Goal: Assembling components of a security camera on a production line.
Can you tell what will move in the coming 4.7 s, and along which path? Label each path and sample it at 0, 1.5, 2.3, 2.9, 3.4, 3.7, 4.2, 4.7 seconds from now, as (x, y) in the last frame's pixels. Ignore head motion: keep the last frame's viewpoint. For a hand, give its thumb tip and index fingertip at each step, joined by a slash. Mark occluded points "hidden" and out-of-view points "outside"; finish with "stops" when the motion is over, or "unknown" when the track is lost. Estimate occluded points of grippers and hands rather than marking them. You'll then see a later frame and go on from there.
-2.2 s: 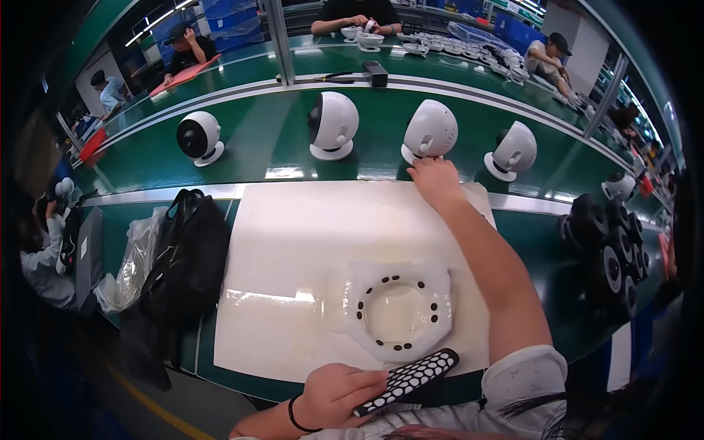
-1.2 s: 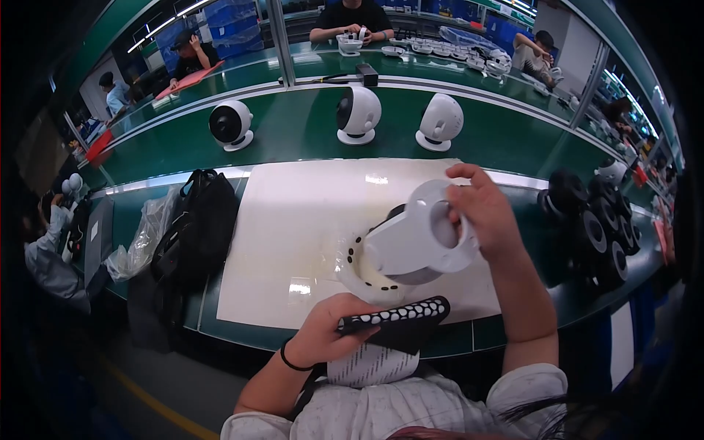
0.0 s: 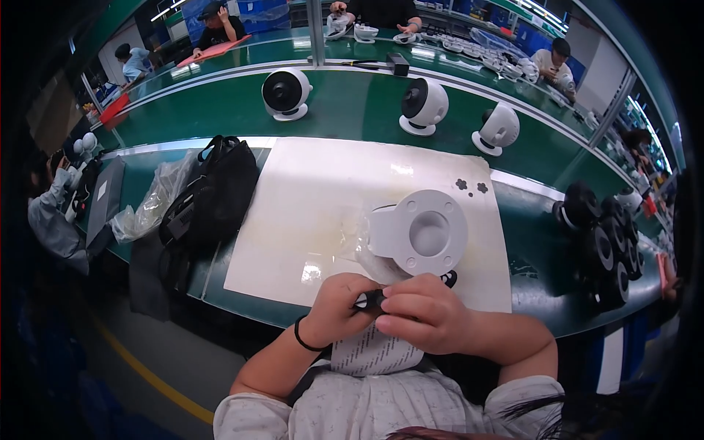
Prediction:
black adhesive pad sheet: (376, 308) (386, 296) (358, 291) (342, 287) (317, 281) (283, 270) (287, 270) (287, 266)
white round security camera: (416, 233) (382, 229) (345, 223) (322, 215) (305, 201) (295, 200) (281, 197) (263, 191)
left hand: (378, 304)/(380, 294) (360, 299)/(360, 285) (338, 294)/(334, 278) (324, 291)/(320, 273) (309, 279)/(303, 266) (299, 273)/(291, 263) (298, 273)/(288, 226) (279, 266)/(273, 230)
right hand: (390, 326)/(375, 319) (427, 223)/(424, 206) (364, 204)/(347, 178) (349, 212)/(325, 195) (326, 241)/(301, 201) (305, 275)/(265, 254) (309, 262)/(292, 236) (318, 234)/(314, 200)

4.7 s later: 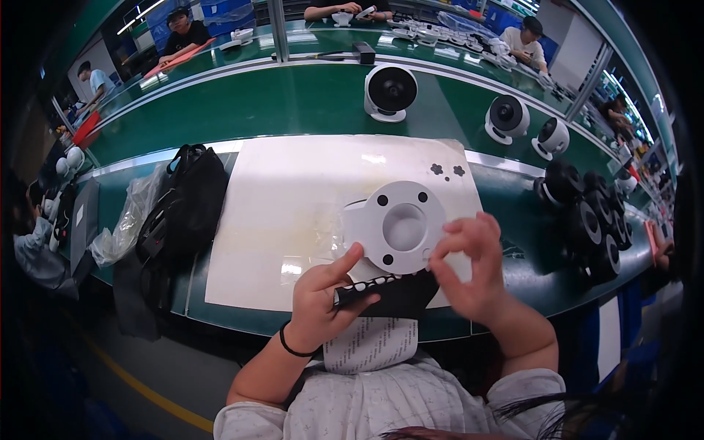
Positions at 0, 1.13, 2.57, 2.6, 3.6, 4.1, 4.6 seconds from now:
black adhesive pad sheet: (389, 299) (357, 302) (326, 288) (327, 288) (307, 279) (307, 272) (309, 268)
white round security camera: (393, 228) (450, 121) (506, 131) stops
white round security camera: (507, 118) (507, 118) (536, 101) (538, 97) (320, 216) (312, 218) (312, 218)
left hand: (373, 299)/(365, 261) (335, 312)/(325, 297) (308, 285)/(298, 267) (308, 285)/(298, 266) (279, 276)/(269, 263) (288, 270)/(278, 253) (290, 266)/(281, 260)
right hand: (436, 263)/(449, 232) (451, 142)/(452, 136) (508, 122)/(511, 115) (508, 117)/(510, 110) (319, 203)/(315, 179) (335, 272)/(321, 234) (351, 244)/(349, 230)

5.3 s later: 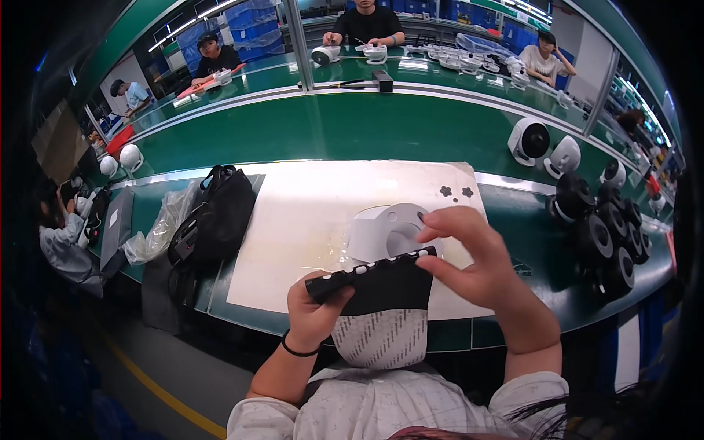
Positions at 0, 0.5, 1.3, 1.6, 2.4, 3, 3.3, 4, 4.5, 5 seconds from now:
black adhesive pad sheet: (376, 288) (374, 299) (396, 306) (397, 306) (390, 310) (387, 309) (388, 309) (375, 312) (392, 307) (393, 307)
white round security camera: (388, 233) (388, 233) (389, 241) (388, 239) (369, 238) (361, 237) (359, 236) (359, 233) (371, 230) (380, 227)
left hand: (350, 288)/(341, 282) (363, 295)/(355, 293) (375, 308)/(375, 294) (374, 309)/(376, 294) (377, 308)/(378, 294) (377, 306)/(376, 294) (377, 305)/(376, 293) (377, 306)/(373, 294) (375, 306)/(370, 296) (372, 306)/(364, 299)
right hand: (426, 265)/(423, 236) (405, 285)/(384, 266) (440, 238)/(429, 185) (443, 226)/(447, 169) (418, 244)/(395, 219) (397, 275)/(397, 269) (405, 277)/(400, 272) (393, 300)/(387, 288) (424, 273)/(426, 267) (427, 278)/(427, 266)

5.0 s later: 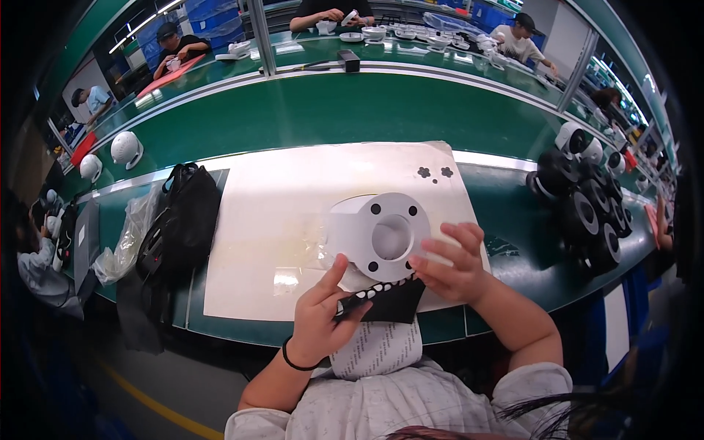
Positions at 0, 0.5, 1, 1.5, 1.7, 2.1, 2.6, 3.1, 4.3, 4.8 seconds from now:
black adhesive pad sheet: (385, 305) (372, 309) (387, 312) (350, 289) (350, 228) (358, 217) (365, 212) (358, 212) stops
white round security camera: (380, 234) (449, 184) (450, 104) (561, 129) stops
left hand: (361, 305)/(352, 299) (340, 317)/(334, 308) (350, 322)/(352, 309) (320, 283)/(315, 257) (330, 205)/(331, 196) (341, 195)/(345, 191) (346, 191)/(351, 186) (342, 191)/(345, 185) (333, 196)/(336, 187) (334, 198)/(337, 189)
right hand: (419, 271)/(419, 259) (421, 168)/(412, 181) (411, 141)/(414, 141) (408, 170)/(407, 170) (410, 179)/(408, 174) (411, 187)/(411, 181) (415, 189)/(416, 183) (405, 189)/(406, 188) (408, 200)/(405, 189) (411, 206)/(404, 187)

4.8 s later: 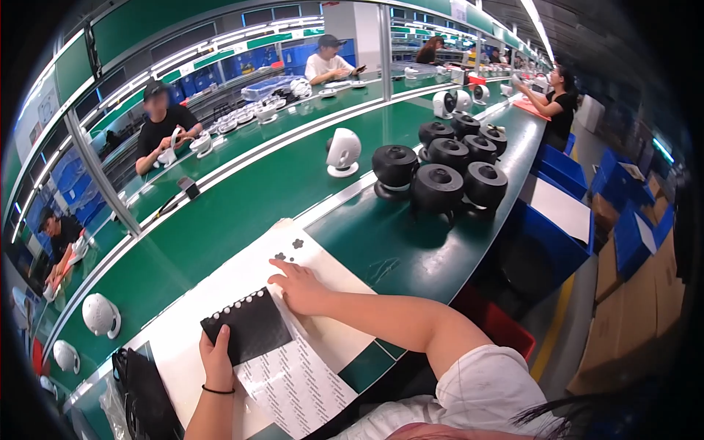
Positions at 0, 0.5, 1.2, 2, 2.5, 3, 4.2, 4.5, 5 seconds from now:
black adhesive pad sheet: (249, 329) (255, 329) (255, 330) (255, 329) (255, 329) (258, 327) (261, 369) (263, 360) (283, 359)
left hand: (224, 328)/(223, 319) (231, 326)/(229, 319) (231, 326)/(230, 318) (232, 325)/(231, 318) (231, 325)/(232, 318) (232, 325)/(232, 318) (237, 372)/(236, 358) (242, 361)/(245, 353) (264, 362)/(261, 362)

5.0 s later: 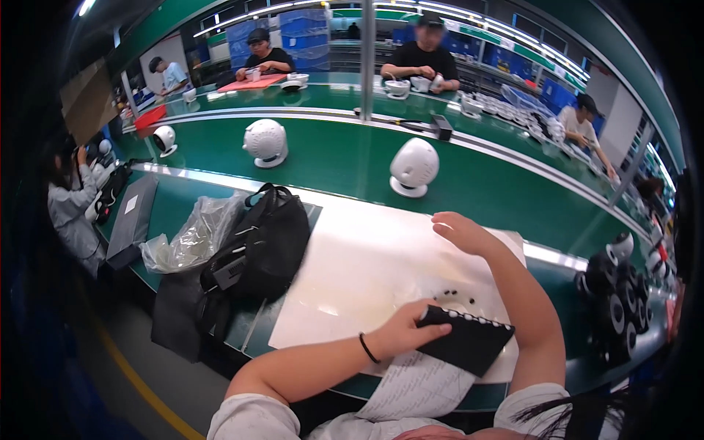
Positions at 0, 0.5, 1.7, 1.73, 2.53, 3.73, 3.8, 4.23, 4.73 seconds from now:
black adhesive pad sheet: (462, 341) (457, 341) (447, 374) (446, 373) (439, 370) (440, 373) (440, 373) (462, 378) (460, 376)
white round security camera: (414, 166) (437, 166) (472, 315) stops
left hand: (445, 329)/(439, 326) (440, 328)/(438, 319) (436, 368)/(431, 363) (437, 368)/(430, 363) (444, 368)/(440, 362) (441, 372)/(440, 365) (442, 372)/(441, 364) (435, 381)/(450, 370) (427, 381)/(454, 365)
right hand: (440, 226)/(435, 222) (425, 201)/(434, 180) (480, 367)/(490, 359) (479, 366)/(488, 360) (468, 365)/(469, 361) (455, 365)/(478, 387) (455, 365)/(475, 386) (510, 311)/(555, 253) (516, 300)/(536, 237)

